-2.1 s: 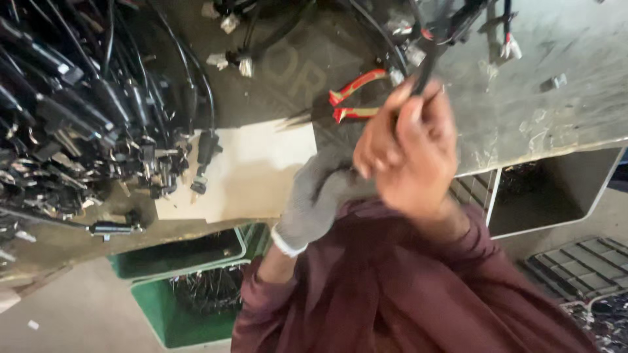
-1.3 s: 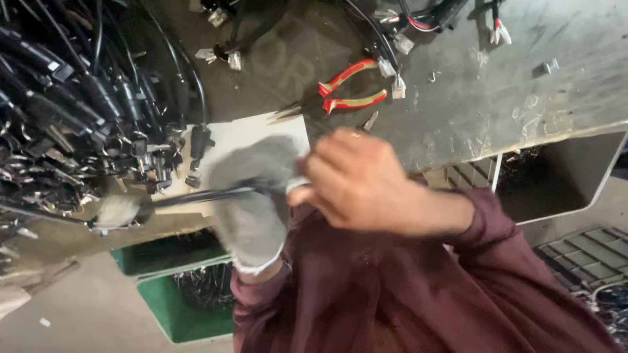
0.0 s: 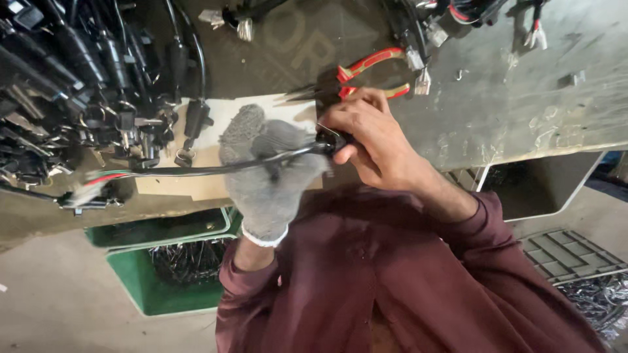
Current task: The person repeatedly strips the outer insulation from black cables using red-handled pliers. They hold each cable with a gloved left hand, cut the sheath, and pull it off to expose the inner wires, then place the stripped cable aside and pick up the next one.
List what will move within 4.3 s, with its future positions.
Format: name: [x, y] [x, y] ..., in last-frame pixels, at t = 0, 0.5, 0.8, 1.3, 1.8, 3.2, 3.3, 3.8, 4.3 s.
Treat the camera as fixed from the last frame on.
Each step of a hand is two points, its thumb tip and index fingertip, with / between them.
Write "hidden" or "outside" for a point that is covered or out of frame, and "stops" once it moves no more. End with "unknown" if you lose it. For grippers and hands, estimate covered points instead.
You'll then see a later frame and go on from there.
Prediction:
red-handled needle-nose pliers: [347, 82] [347, 82] [347, 82] [347, 82] [347, 82] [340, 144] [345, 148] [337, 145] [340, 150]
black ignition switch cable: [231, 169] [204, 166] [186, 130] [208, 150] [191, 129] [348, 65] [347, 72] [261, 74] [314, 68]
left hand: [321, 158]/[290, 139] [318, 151]/[305, 131] [311, 133]/[290, 110] [314, 148]/[306, 127] [332, 163]/[334, 127] [296, 172]/[298, 124] [296, 160]/[297, 121] [327, 170]/[277, 132] [310, 157]/[271, 134]
right hand: [334, 155]/[334, 123] [329, 149]/[319, 123] [318, 146]/[319, 113] [328, 139]/[320, 118] [322, 154]/[329, 163] [327, 145]/[332, 117] [326, 138]/[337, 116] [326, 153]/[341, 127] [335, 161]/[345, 134]

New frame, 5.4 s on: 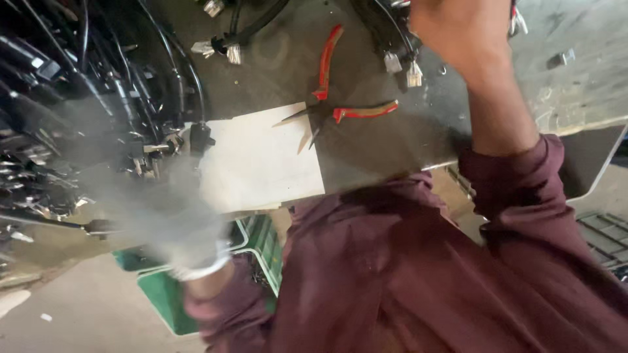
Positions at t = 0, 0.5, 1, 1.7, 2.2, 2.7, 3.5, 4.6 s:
black ignition switch cable: hidden [411, 84] [292, 175] [431, 150] [247, 183] [193, 212] [200, 183] [253, 49]
left hand: [200, 151]/[143, 128] [318, 156]/[326, 132] [254, 173]/[264, 160] [394, 196]/[396, 185] [280, 144]/[284, 127] [327, 164]/[307, 146] [323, 169]/[328, 142] [272, 151]/[294, 130]

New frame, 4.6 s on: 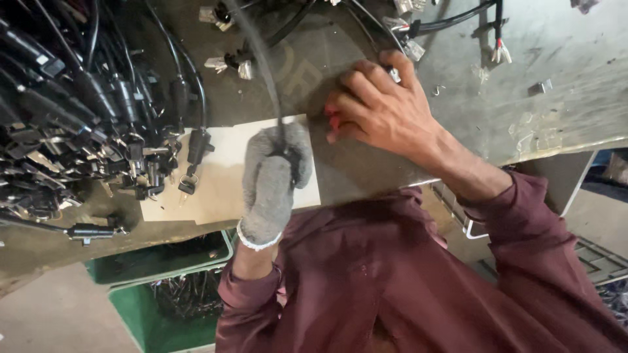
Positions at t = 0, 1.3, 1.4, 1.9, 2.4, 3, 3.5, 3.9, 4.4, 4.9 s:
red-handled needle-nose pliers: [336, 118] [356, 203] [359, 207] [348, 180] [346, 154] [341, 161] [349, 158] [343, 169] [355, 169] [350, 179]
black ignition switch cable: [263, 64] [272, 109] [282, 104] [226, 101] [369, 110] [334, 97] [334, 104] [363, 109] [367, 103] [405, 134]
left hand: [276, 161]/[296, 143] [342, 215]/[335, 154] [341, 213]/[338, 152] [283, 184]/[288, 158] [287, 190]/[301, 166] [332, 200]/[295, 154] [329, 197]/[282, 160] [341, 205]/[304, 169] [324, 183]/[296, 166] [333, 216]/[320, 167]
right hand: [335, 135]/[346, 93] [349, 222]/[348, 210] [354, 227]/[360, 215] [338, 187]/[333, 160] [335, 154]/[335, 121] [341, 168]/[334, 135] [331, 166]/[335, 147] [321, 171]/[335, 156] [356, 173]/[360, 147] [320, 179]/[331, 160]

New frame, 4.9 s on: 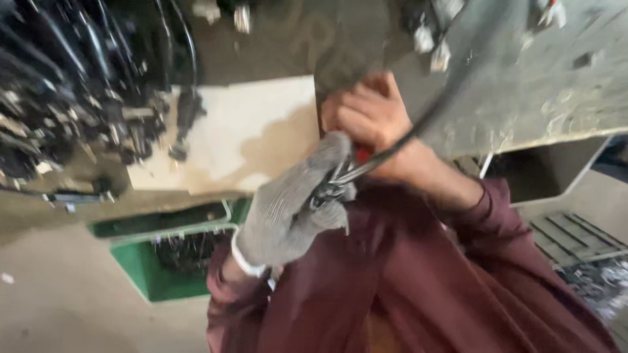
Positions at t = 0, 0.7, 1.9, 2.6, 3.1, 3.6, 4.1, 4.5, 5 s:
red-handled needle-nose pliers: [361, 154] [367, 150] [368, 62] stops
black ignition switch cable: [437, 106] [457, 102] [23, 127] stops
black ignition switch cable: hidden hidden hidden [292, 161] [445, 195] [268, 39] [240, 165] [202, 169] [216, 129]
left hand: [338, 194]/[327, 138] [344, 199]/[335, 140] [356, 135]/[316, 81] [245, 133]/[267, 113] [390, 220]/[394, 222] [263, 128]/[302, 101] [307, 146]/[298, 128] [327, 154]/[307, 135] [318, 143]/[297, 111]

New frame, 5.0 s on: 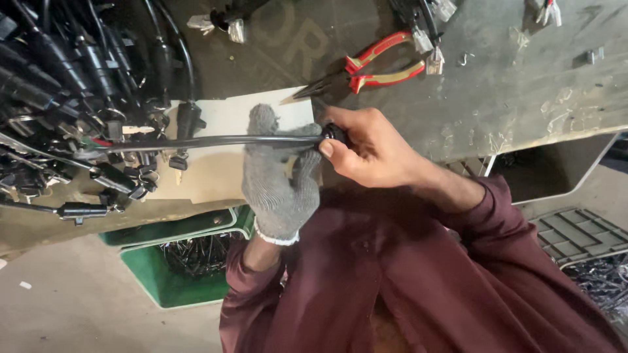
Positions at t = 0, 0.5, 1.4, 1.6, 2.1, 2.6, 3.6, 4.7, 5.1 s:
red-handled needle-nose pliers: [360, 74] [360, 74] [360, 74] [361, 82] [348, 140] [348, 136] [351, 145] [354, 153] [361, 109]
black ignition switch cable: [216, 141] [314, 153] [224, 76] [244, 61] [376, 81] [348, 70] [350, 59] [419, 86] hidden
left hand: [316, 151]/[294, 121] [333, 184]/[338, 151] [281, 147]/[300, 128] [307, 153]/[318, 130] [301, 178]/[295, 110] [332, 179]/[287, 124] [338, 176]/[310, 132] [348, 193]/[336, 140] [113, 95]/outside
right hand: [329, 148]/[331, 148] [340, 171]/[337, 176] [339, 141]/[359, 64] [348, 108]/[371, 60] [325, 139]/[347, 119] [338, 140]/[346, 113] [331, 142]/[350, 128] [320, 144]/[344, 122] [386, 38]/outside

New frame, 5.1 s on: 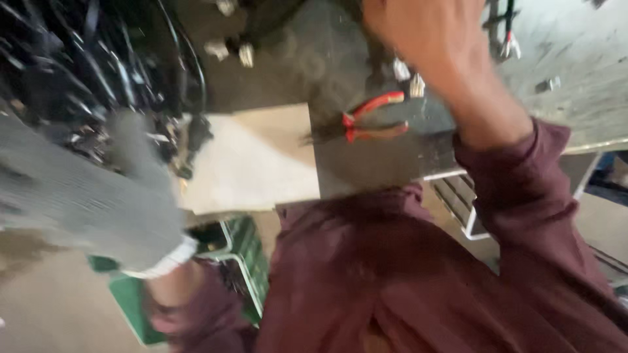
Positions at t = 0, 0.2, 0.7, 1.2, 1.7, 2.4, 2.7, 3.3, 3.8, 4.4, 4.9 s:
black ignition switch cable: hidden hidden hidden [391, 75] [298, 203] [430, 77] [412, 114] [396, 106] [274, 202] [439, 210] [253, 162]
left hand: [141, 103]/[31, 56] [303, 146]/[265, 99] [359, 149]/[341, 107] [327, 177]/[341, 159] [297, 180]/[305, 149] [345, 171]/[315, 116] [337, 223]/[343, 155] [325, 170]/[314, 139] [307, 208]/[284, 161] [401, 232]/[384, 192] [301, 168]/[296, 150]
right hand: [375, 69]/[399, 31] [427, 55]/[448, 34] outside/[451, 5] [398, 85]/[371, 100] [319, 217]/[320, 198] [471, 76]/[412, 97] [447, 104]/[410, 175] [423, 73]/[370, 65] [298, 219]/[305, 205] [600, 205]/[541, 252] [315, 183]/[301, 141]

